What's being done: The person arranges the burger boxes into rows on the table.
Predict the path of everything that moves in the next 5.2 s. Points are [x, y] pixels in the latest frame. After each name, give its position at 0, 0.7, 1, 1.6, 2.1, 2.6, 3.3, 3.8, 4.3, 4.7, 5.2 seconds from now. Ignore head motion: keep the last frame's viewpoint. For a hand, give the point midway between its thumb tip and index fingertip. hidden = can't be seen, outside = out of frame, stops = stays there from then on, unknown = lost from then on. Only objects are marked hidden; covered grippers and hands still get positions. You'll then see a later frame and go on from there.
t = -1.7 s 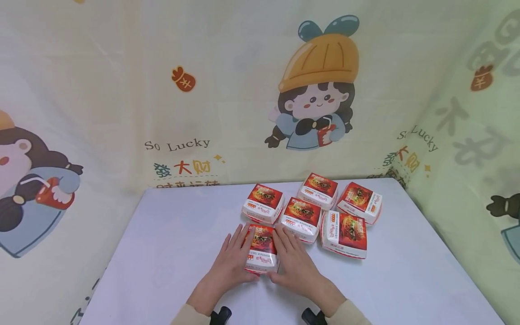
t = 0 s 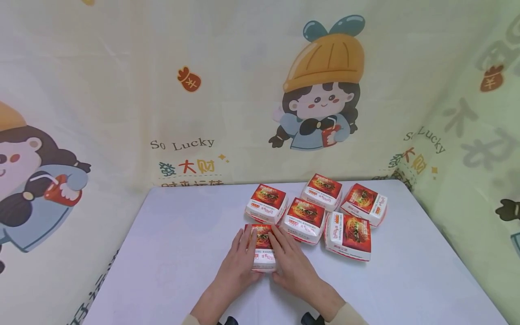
red and white burger box: [263, 247] [264, 250] [263, 254] [259, 260] [258, 264] [256, 266] stops
left hand: [260, 255] [262, 258] [262, 261] [256, 269] [255, 273] [253, 275] stops
right hand: [271, 255] [268, 259] [267, 263] [264, 270] [262, 275] stops

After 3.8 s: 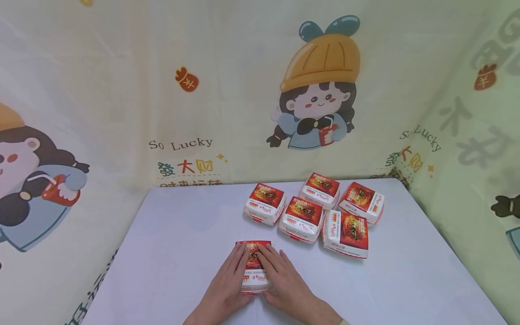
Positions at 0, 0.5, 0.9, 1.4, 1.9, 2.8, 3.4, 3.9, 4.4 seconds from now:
left hand: [253, 276] [253, 276] [253, 276] [253, 277] [255, 275] [265, 262] [270, 248] [276, 240] [281, 237]
right hand: [258, 277] [258, 277] [257, 277] [259, 276] [261, 273] [274, 261] [290, 249] [297, 242] [303, 239]

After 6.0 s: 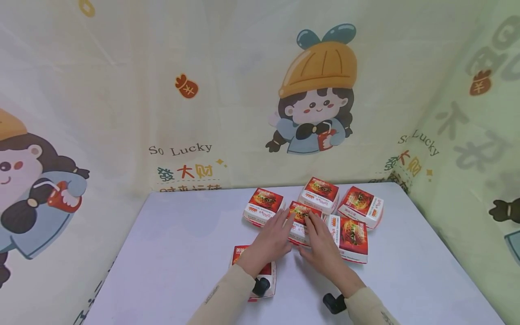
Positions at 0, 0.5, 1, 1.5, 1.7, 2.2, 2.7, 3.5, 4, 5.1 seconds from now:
red and white burger box: [303, 224] [304, 223] [303, 223] [303, 224] [303, 224] [303, 225] [304, 225] [305, 227] [305, 230] [303, 238]
left hand: [293, 232] [299, 231] [300, 232] [300, 233] [300, 234] [299, 234] [299, 233] [301, 233] [303, 235] [297, 246]
right hand: [302, 236] [301, 235] [301, 235] [302, 234] [302, 235] [302, 234] [304, 234] [305, 238] [307, 240] [308, 251]

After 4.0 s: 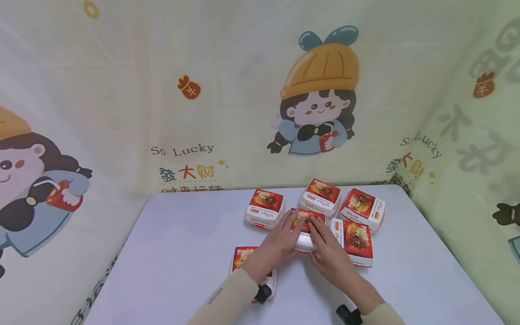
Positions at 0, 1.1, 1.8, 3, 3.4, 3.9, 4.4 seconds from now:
red and white burger box: [306, 231] [304, 239] [301, 250] [296, 264] stops
left hand: [304, 236] [298, 247] [296, 259] [289, 275] stops
right hand: [309, 242] [309, 252] [306, 264] [302, 279] stops

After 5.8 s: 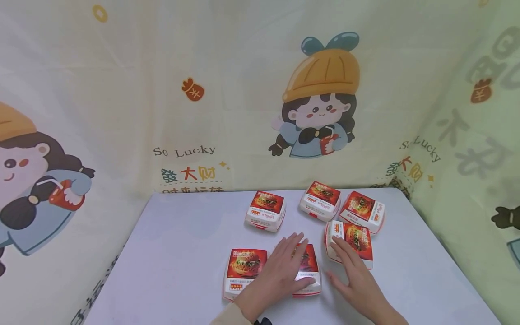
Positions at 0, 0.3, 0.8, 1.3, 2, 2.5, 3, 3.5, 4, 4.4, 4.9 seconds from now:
left hand: [313, 263] [316, 261] [325, 255] [337, 254] [335, 251] [336, 252] [338, 255] [337, 253] [339, 245] stops
right hand: [329, 262] [336, 259] [345, 258] [348, 255] [346, 257] [343, 256] [345, 254] [348, 251] [349, 252] [348, 254] [344, 254]

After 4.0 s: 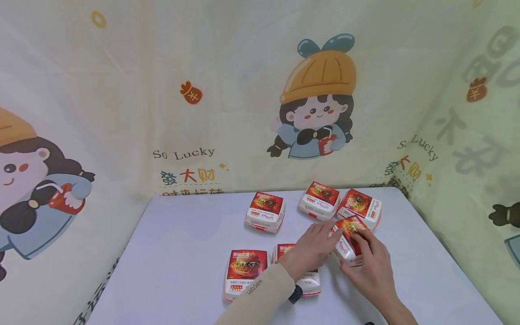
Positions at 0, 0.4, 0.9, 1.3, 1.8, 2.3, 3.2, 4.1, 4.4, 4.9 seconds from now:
red and white burger box: [350, 241] [349, 241] [347, 243] [347, 244] [347, 245] [347, 244] [348, 246] [351, 260] [350, 265] [346, 272]
left hand: [338, 245] [338, 244] [340, 246] [342, 249] [343, 250] [343, 251] [347, 253] [342, 272] [342, 277] [342, 272]
right hand: [348, 252] [347, 253] [343, 254] [342, 256] [344, 256] [346, 253] [350, 254] [353, 273] [354, 278] [349, 284]

